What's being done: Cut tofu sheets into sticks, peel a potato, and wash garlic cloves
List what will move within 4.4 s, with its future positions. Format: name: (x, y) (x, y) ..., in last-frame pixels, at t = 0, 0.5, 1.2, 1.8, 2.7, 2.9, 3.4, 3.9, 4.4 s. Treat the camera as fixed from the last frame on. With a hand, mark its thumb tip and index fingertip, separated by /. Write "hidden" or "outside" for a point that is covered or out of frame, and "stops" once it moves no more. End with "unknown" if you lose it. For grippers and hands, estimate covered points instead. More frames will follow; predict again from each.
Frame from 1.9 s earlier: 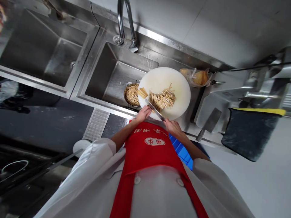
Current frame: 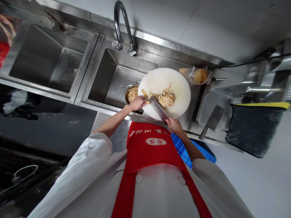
steel cleaver with black handle: (160, 110) (159, 110) (156, 110) (154, 109) (155, 107) (155, 110) (157, 109) (156, 109) (153, 109)
narrow tofu sheet pieces: (147, 102) (150, 108) stops
left hand: (146, 104)/(147, 104) (149, 109)/(151, 108) (147, 111)/(150, 109) (147, 110)/(150, 108) (148, 109)/(150, 108) (140, 94)/(141, 93) (141, 92)/(140, 91) (146, 104)/(145, 105) (148, 108)/(149, 108)
right hand: (166, 120)/(168, 121) (166, 120)/(168, 121) (165, 121)/(167, 121) (161, 119)/(163, 119) (163, 117)/(166, 118) (165, 119)/(167, 120) (164, 119)/(166, 120) (163, 119)/(165, 120) (160, 119)/(162, 120)

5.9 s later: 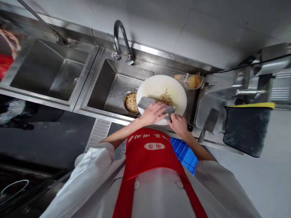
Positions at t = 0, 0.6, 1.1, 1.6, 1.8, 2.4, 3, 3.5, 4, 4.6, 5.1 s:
steel cleaver with black handle: (165, 109) (181, 115) (191, 120) (191, 119) (190, 119) (187, 116) (186, 112) (193, 118) (204, 130) (207, 132) (190, 117)
bunch of cut tofu sticks: (166, 99) (163, 101) (167, 101) (171, 101) (172, 99) (137, 85) (132, 97) (131, 100) stops
left hand: (160, 116)/(163, 109) (158, 117)/(164, 103) unknown
right hand: (169, 121)/(171, 118) (190, 128)/(193, 129) (193, 135)/(196, 139) (192, 134)/(194, 139) (191, 133)/(194, 139) (189, 130)/(193, 135) (187, 127)/(193, 133) (193, 132)/(197, 139) (201, 145)/(203, 152) (203, 146)/(205, 151) (190, 127)/(189, 129)

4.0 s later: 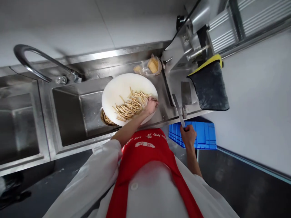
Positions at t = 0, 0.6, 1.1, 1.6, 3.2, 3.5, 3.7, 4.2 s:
steel cleaver with black handle: (179, 111) (182, 110) (163, 105) (146, 107) (105, 128) (109, 122) (128, 114) (150, 114)
bunch of cut tofu sticks: (132, 105) (132, 105) (132, 106) (134, 104) hidden (110, 117) (106, 117) (106, 117)
left hand: (158, 104)/(158, 106) (154, 88)/(156, 87) (127, 107)/(126, 102) (135, 108)/(126, 104) unknown
right hand: (182, 125)/(186, 130) (184, 125)/(188, 129) (167, 114)/(168, 115) (149, 116)/(152, 118) (110, 135)/(112, 136) (115, 134)/(119, 136) (130, 127)/(136, 130) (150, 125)/(154, 129)

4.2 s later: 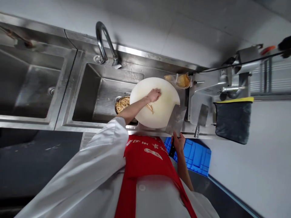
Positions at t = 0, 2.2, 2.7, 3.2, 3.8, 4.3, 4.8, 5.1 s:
steel cleaver with black handle: (176, 121) (171, 113) (173, 112) (173, 114) (177, 117) (176, 117) (176, 116) (175, 114)
thick stack of tofu sheets: (183, 81) hidden hidden (184, 80) (158, 101) (156, 104) stops
right hand: (174, 131)/(175, 136) (175, 126)/(173, 126) (178, 124)/(175, 124) (178, 127)/(175, 127) (180, 130)/(179, 131) (180, 130)/(178, 131) (180, 129)/(177, 129) (180, 127)/(177, 127)

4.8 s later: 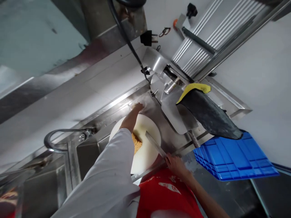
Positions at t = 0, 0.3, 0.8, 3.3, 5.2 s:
clear plastic bag: (145, 102) (145, 102) (145, 102) outside outside
left hand: (145, 107)/(144, 106) (139, 109)/(140, 108) (137, 105)/(137, 105) outside outside
right hand: (167, 159)/(167, 158) (166, 157)/(166, 157) (166, 156)/(166, 157) outside outside

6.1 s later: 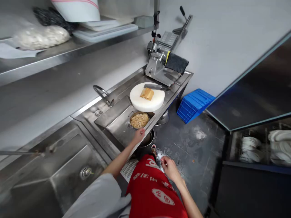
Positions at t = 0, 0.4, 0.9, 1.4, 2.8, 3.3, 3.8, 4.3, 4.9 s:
thick stack of tofu sheets: (147, 94) (149, 94) (139, 92) stops
thin stack of tofu sheets: hidden hidden (145, 89) (141, 87) (150, 95) stops
left hand: (145, 133)/(146, 132) (151, 93)/(145, 88) (146, 92)/(142, 90) (140, 87)/(137, 86) (154, 95)/(148, 95) (152, 92)/(151, 94) (151, 93)/(151, 94) (154, 93)/(150, 93) (153, 93)/(150, 92)
right hand: (163, 162)/(161, 164) (179, 125)/(177, 127) (173, 100)/(172, 102) (166, 87)/(161, 87) (168, 88)/(165, 89) (167, 89)/(167, 91) stops

